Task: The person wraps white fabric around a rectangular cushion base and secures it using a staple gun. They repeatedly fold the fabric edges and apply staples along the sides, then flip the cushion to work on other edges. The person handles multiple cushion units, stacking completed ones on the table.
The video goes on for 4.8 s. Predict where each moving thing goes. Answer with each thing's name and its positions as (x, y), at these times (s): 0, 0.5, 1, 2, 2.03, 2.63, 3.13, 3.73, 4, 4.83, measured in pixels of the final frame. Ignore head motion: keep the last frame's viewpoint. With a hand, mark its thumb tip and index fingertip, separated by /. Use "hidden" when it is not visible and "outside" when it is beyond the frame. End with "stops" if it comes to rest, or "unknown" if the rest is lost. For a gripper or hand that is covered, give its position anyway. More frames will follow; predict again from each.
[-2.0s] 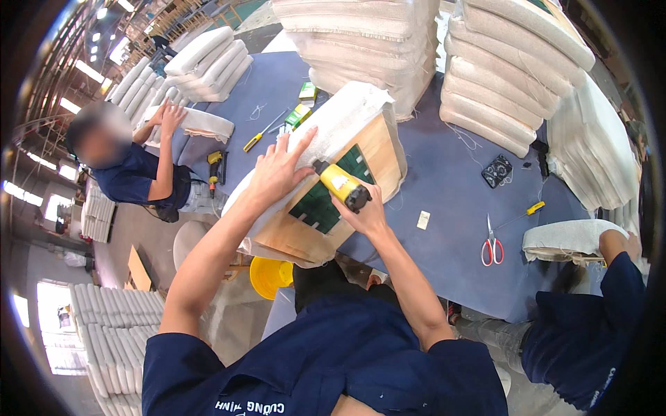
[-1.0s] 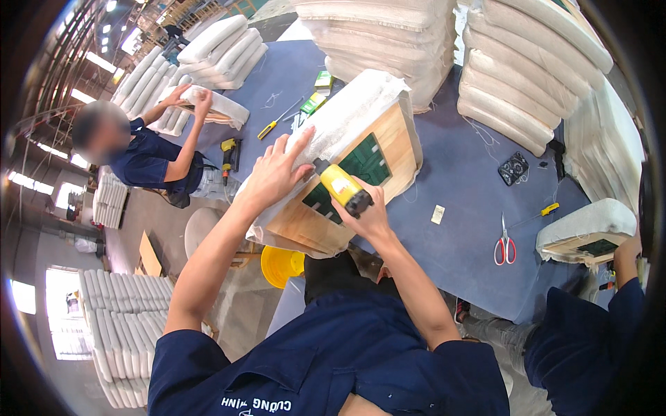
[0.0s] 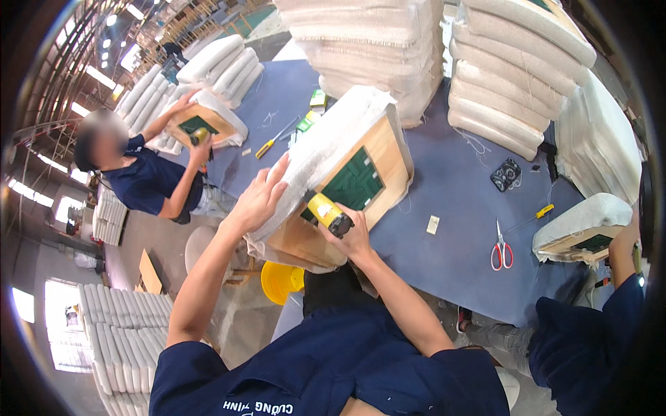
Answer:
white fabric-covered seat cushion: (333, 175) (329, 179) (328, 180) (324, 181) (324, 182) (325, 182) (323, 184) (324, 183) (325, 189) (360, 199)
yellow and black staple gun: (328, 213) (320, 212) (313, 223) (311, 238) (308, 238) (313, 238) (307, 251) (291, 255) (373, 253) (473, 260)
left hand: (284, 187)/(284, 158) (286, 205)/(282, 161) (287, 214)/(282, 160) (275, 219)/(271, 174) (275, 221)/(271, 174) (271, 222)/(269, 188) (269, 236)/(259, 181) (267, 245)/(258, 182) (281, 250)/(258, 194) (317, 283)/(297, 231)
right hand: (320, 225)/(329, 211) (315, 226)/(323, 213) (310, 238)/(320, 229) (303, 249)/(314, 239) (302, 249)/(312, 238) (309, 251)/(313, 235) (298, 263)/(304, 246) (296, 272)/(296, 251) (363, 265)/(372, 248) (339, 255)/(324, 235)

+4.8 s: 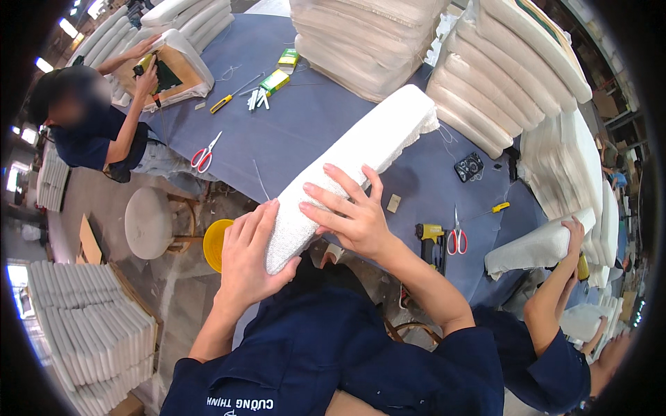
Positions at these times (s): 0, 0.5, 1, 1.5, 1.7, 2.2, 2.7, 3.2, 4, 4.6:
white fabric-covered seat cushion: (349, 172) (350, 164) (378, 188) (398, 212) (390, 208) (342, 193) (346, 194) (342, 195) (342, 190) (343, 187)
left hand: (291, 261)/(274, 202) (295, 249)/(279, 190) (368, 268)/(366, 204) (337, 190)/(324, 186) (331, 177)/(334, 180) (288, 172)/(279, 170) (294, 162)/(283, 175) (285, 164)/(283, 177) (284, 164)/(283, 173) (297, 183)/(290, 173)
right hand: (316, 231)/(304, 208) (366, 169)/(357, 145) (422, 143)/(416, 128) (413, 238)/(446, 218) (415, 247)/(445, 221) (442, 227)/(444, 218) (491, 197)/(496, 198) (476, 174)/(487, 178) (388, 217)/(406, 207) (407, 215)/(415, 209)

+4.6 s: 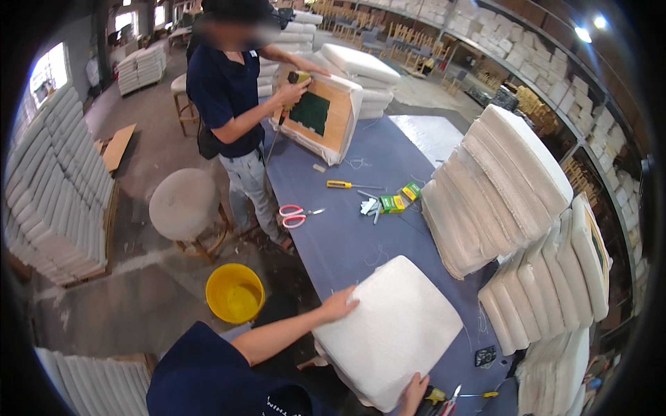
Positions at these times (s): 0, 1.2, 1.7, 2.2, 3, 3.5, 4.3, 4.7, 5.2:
left hand: (363, 303)/(359, 290) (333, 328)/(334, 320) (328, 322)/(331, 318) stops
right hand: (421, 379)/(427, 376) (426, 367)/(440, 367) stops

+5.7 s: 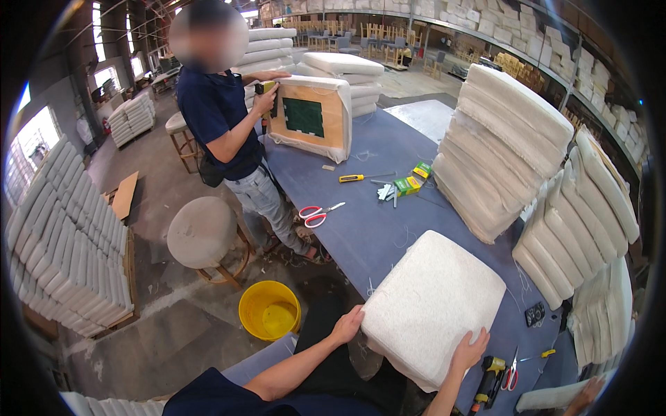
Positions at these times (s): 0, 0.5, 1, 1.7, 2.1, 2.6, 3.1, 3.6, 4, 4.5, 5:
white fabric-covered seat cushion: (433, 307) (432, 321) (392, 308) (396, 318) (391, 317) (396, 312) (398, 315) (398, 314) (398, 319) (397, 313) (394, 310)
left hand: (362, 312)/(365, 304) (372, 365)/(375, 356) (380, 303)/(381, 283) (373, 266)/(364, 253) (362, 268)/(355, 258) (366, 268)/(357, 257) (359, 259)/(353, 249) stops
right hand: (470, 335)/(485, 330) (491, 298)/(497, 300) (407, 286)/(423, 270) (424, 253)/(438, 238) (322, 369)/(323, 347) (544, 208)/(558, 187) (380, 323)/(396, 305) (505, 201)/(519, 176) (405, 288)/(420, 271) (398, 300)/(410, 282) (399, 300)/(411, 283)

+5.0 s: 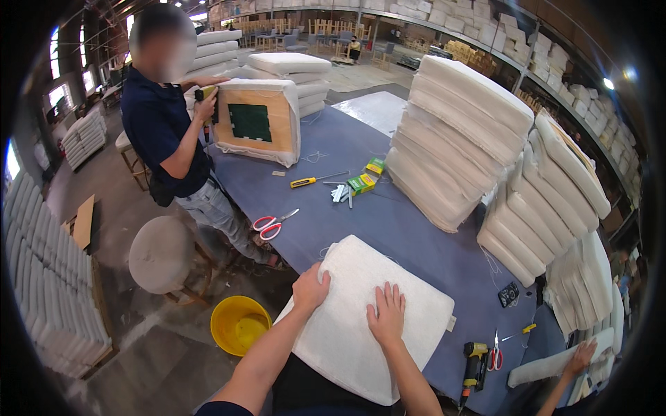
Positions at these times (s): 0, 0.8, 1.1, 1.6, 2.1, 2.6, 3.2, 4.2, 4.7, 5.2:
white fabric-covered seat cushion: (366, 317) (362, 316) (368, 318) (374, 317) (374, 320) (364, 318) (363, 318) (375, 319) (370, 310) (419, 272)
left hand: (327, 272)/(319, 263) (331, 273)/(322, 265) (327, 272)/(318, 267) (325, 278)/(313, 273) (325, 281)/(311, 280) (326, 280)/(312, 279) (327, 280)/(313, 279) (323, 281)/(310, 275) (286, 308)/(286, 308) (348, 242)/(338, 228)
right hand: (370, 307)/(379, 289) (439, 239)/(446, 222) (351, 304)/(364, 280) (322, 372)/(312, 361) (507, 200)/(514, 185) (391, 276)/(402, 265) (392, 278)/(403, 265) (393, 372)/(397, 360) (424, 356)/(415, 354) (491, 299)/(473, 295)

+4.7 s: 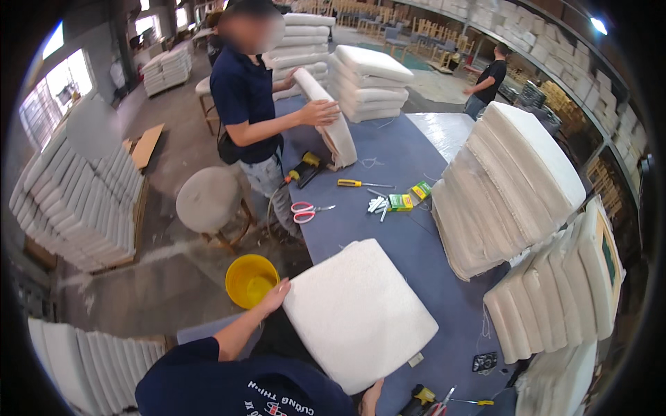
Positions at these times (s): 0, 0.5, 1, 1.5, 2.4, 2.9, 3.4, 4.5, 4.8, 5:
white fabric-covered seat cushion: (358, 314) (403, 302) (409, 288) (428, 256) (421, 269) (407, 285) (403, 290) (420, 268) (422, 267) (424, 262)
left hand: (290, 284)/(292, 283) (347, 256)/(345, 240) (353, 226)/(354, 213) (387, 203)/(389, 191) (387, 240)/(388, 222) (431, 314)/(477, 290) (433, 321)/(475, 298) (442, 296)/(480, 290) (447, 295)/(481, 290) (456, 301)/(487, 286)
right hand: (382, 374)/(377, 367) (460, 355)/(450, 343) (458, 332)/(439, 323) (453, 323)/(455, 314) (461, 314)/(447, 305) (445, 331)/(437, 323) (448, 336)/(441, 333) (458, 304)/(446, 304) (454, 302)/(440, 303) (458, 298)/(444, 299)

